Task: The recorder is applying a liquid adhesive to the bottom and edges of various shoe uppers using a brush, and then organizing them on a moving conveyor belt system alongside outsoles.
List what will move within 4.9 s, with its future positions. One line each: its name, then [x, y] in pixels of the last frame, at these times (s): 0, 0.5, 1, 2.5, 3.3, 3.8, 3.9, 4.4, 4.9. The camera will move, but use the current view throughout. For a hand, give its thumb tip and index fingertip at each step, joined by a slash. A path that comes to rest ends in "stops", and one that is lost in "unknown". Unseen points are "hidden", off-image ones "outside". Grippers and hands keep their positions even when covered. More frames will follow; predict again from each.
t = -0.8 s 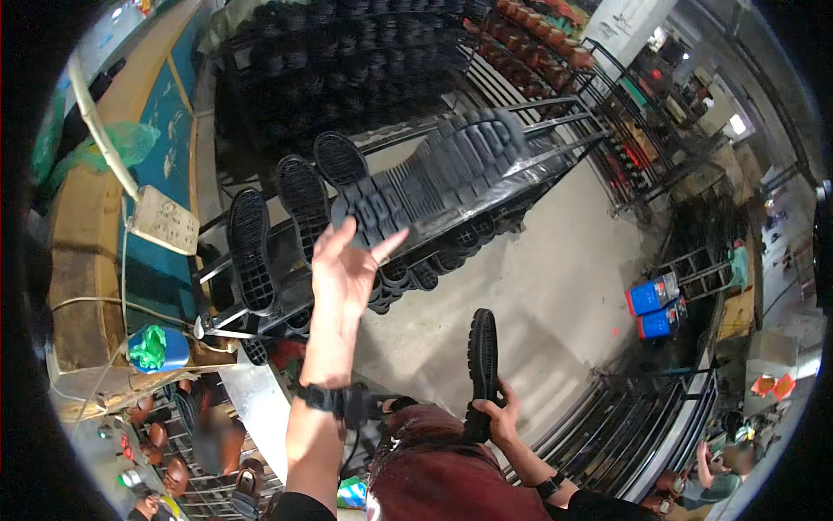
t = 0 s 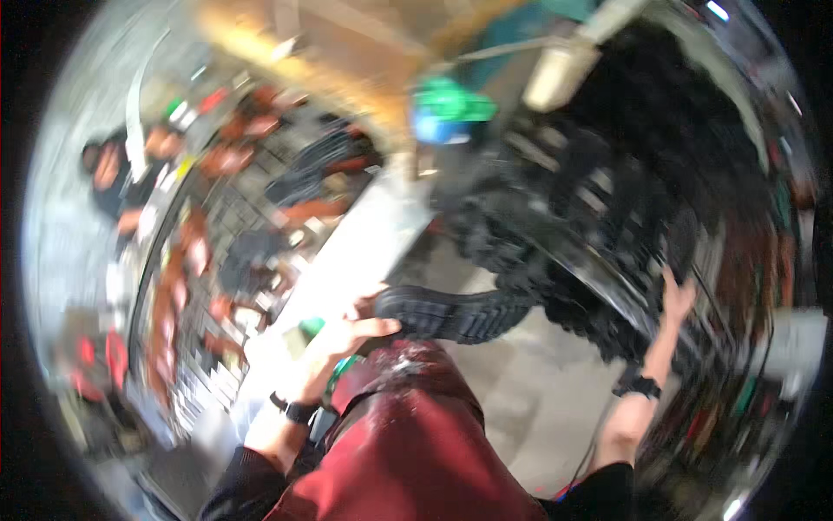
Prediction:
black rubber outsole: [449, 315] [372, 267] [234, 326] [238, 298] stops
black rubber outsole: [679, 247] hidden hidden [655, 261] [672, 256] [652, 206] [659, 230] [672, 250] [649, 193]
black rubber outsole: [638, 213] [638, 213] [638, 213] [638, 213] [638, 213] [662, 235] [668, 241] [691, 266] [635, 187]
left hand: [396, 326]/[400, 291] [361, 347]/[355, 311] [229, 339]/[232, 332] [278, 301]/[267, 290] [326, 342]/[325, 341] [337, 334]/[331, 329] [332, 337]/[328, 331] [341, 323]/[340, 319] [331, 336]/[329, 335]
right hand: [665, 267]/[681, 271] [421, 283]/[410, 278] [236, 342]/[237, 322] [665, 279]/[667, 280] [673, 311]/[664, 284] [629, 235]/[645, 229] [660, 270]/[653, 249] [658, 308]/[660, 275] [623, 218]/[637, 218]

